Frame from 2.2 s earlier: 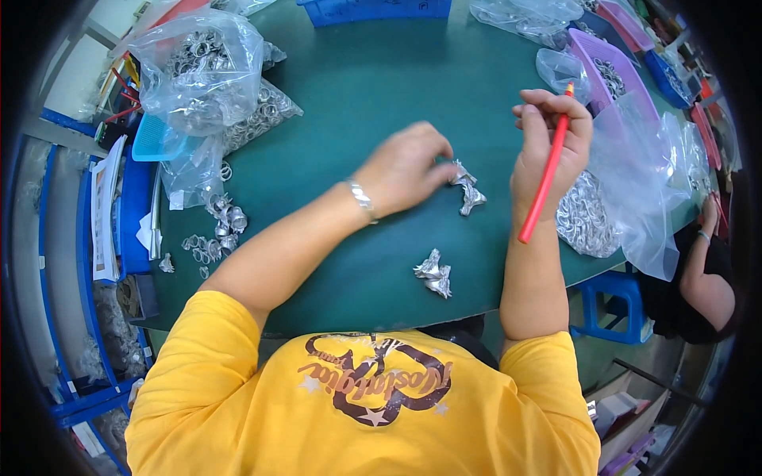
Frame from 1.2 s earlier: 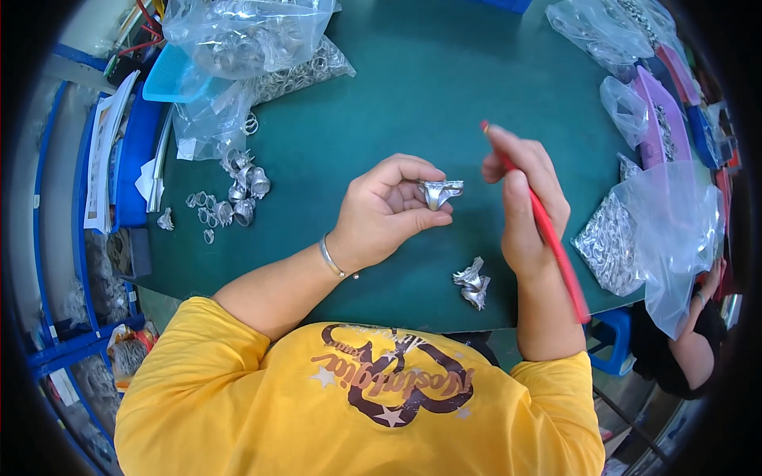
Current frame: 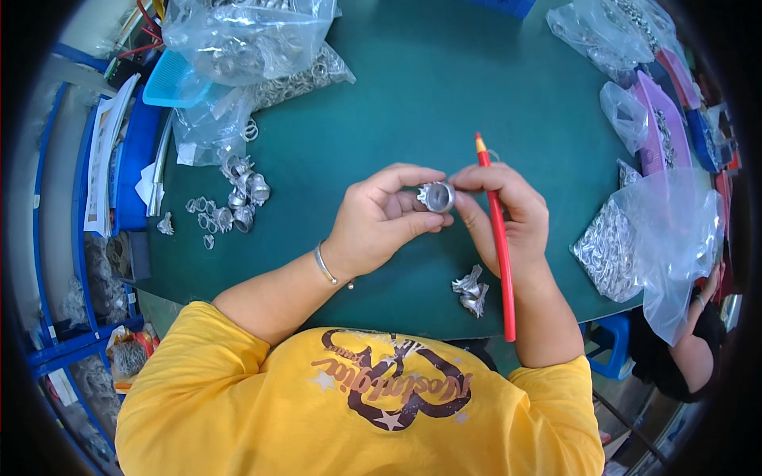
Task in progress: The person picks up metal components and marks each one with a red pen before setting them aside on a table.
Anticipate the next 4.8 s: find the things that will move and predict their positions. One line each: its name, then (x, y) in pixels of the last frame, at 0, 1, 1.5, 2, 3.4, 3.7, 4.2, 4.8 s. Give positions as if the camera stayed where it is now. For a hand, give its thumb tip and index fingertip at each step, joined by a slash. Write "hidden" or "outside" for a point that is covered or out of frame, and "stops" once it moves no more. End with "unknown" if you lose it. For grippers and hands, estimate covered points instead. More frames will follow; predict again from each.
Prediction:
red marking pencil: (500, 236) (560, 235) (542, 263) (598, 226) (507, 231) (516, 225) (547, 251) (545, 249)
silver metal ring: (436, 198) (446, 196) (446, 197) (449, 206) hidden hidden hidden hidden
silver metal ring: (521, 217) (521, 217) (521, 217) (521, 217) (437, 194) (442, 194) (436, 198) (434, 200)
left hand: (438, 221)/(440, 179) (430, 214)/(427, 204) (433, 216)/(432, 209) (430, 213)/(434, 199) (439, 212)/(439, 179) (437, 216)/(440, 177) (437, 216)/(438, 185) (439, 217)/(436, 191)
right hand: (460, 191)/(464, 183) (517, 180)/(518, 171) (476, 216)/(493, 228) (563, 162)/(560, 176) (457, 196)/(468, 179) (477, 177)/(479, 147) (479, 214)/(486, 216) (466, 214)/(477, 219)

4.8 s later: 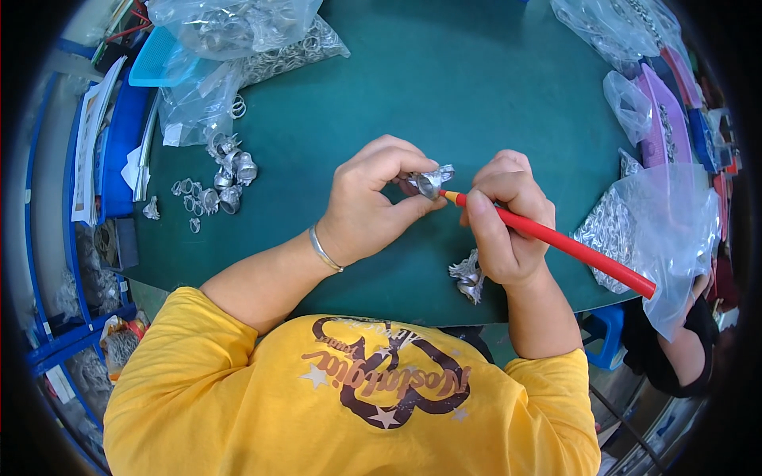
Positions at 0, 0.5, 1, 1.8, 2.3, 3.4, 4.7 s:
red marking pencil: (550, 237) (567, 222) (554, 234) (510, 210) (558, 192) (503, 216) (546, 243)
silver metal ring: (431, 181) (437, 180) (432, 186) (434, 164) hidden hidden hidden
silver metal ring: (464, 268) (464, 268) (464, 268) (464, 268) (464, 268) (438, 173) (436, 193)
left hand: (438, 199)/(435, 171) (443, 201)/(439, 161) (442, 207)/(442, 168) (430, 185)/(426, 173) outside (427, 197)/(425, 155) (426, 204)/(430, 178)
right hand: (468, 196)/(479, 202) (502, 177)/(505, 187) (477, 193)/(486, 200) (457, 163)/(472, 149) (533, 117)/(535, 111) (441, 184)/(467, 160) (474, 202)/(484, 202)

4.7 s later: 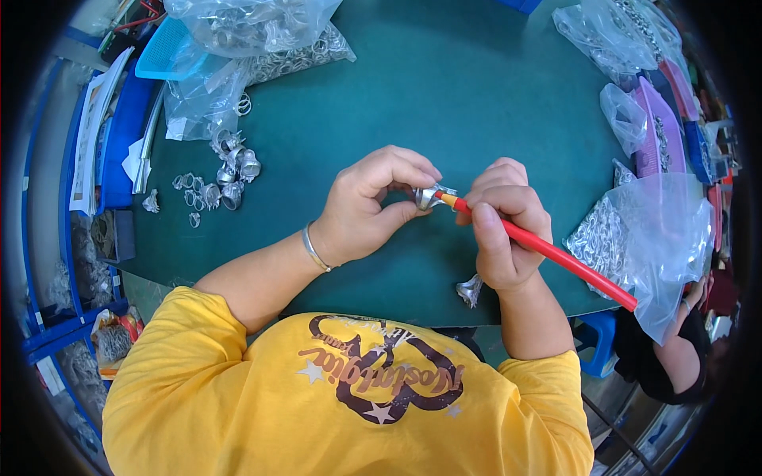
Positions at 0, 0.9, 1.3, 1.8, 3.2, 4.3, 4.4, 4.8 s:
red marking pencil: (538, 245) (501, 220) (489, 221) (540, 195) (494, 224) (541, 237) (540, 239) (558, 229)
silver metal ring: (433, 196) (430, 180) (424, 181) outside hidden hidden hidden hidden
silver metal ring: (469, 290) (469, 290) (469, 290) (469, 290) (426, 180) stops
left hand: (423, 207)/(429, 182) (421, 203)/(413, 174) (419, 194)/(412, 177) outside (429, 202)/(431, 166) (425, 202)/(436, 174) (424, 202)/(434, 175) (425, 197)/(426, 165)
right hand: (470, 205)/(480, 205) (440, 194)/(456, 170) (434, 196)/(448, 178) (515, 127)/(525, 131) (443, 195)/(457, 183) (464, 201)/(474, 204) (461, 199)/(472, 202) (502, 189)/(502, 193)

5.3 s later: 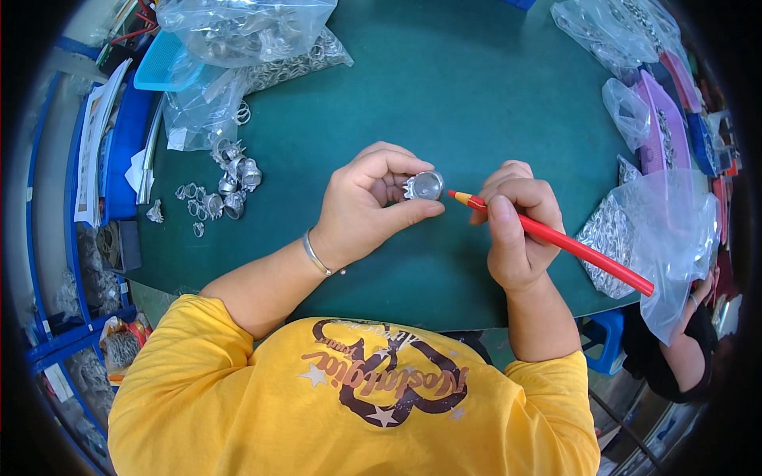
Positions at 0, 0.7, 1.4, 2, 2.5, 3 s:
red marking pencil: (555, 237) (552, 234) (550, 242) (484, 220) (525, 207) (534, 192)
silver metal ring: (424, 187) (436, 186) (435, 188) (443, 186) hidden hidden
large clear plastic bag of metal rings: (246, 29) (246, 29) (246, 29) (246, 29) (246, 29) outside
left hand: (432, 211)/(432, 168) (425, 188)/(433, 185) (432, 206)/(433, 199) (426, 195)/(424, 188) (334, 31)/outside unknown
right hand: (488, 199)/(492, 205) (489, 192)/(495, 195) (472, 200)/(481, 202) (466, 176)/(477, 171) (500, 157)/(491, 149) (517, 137)/(503, 135)

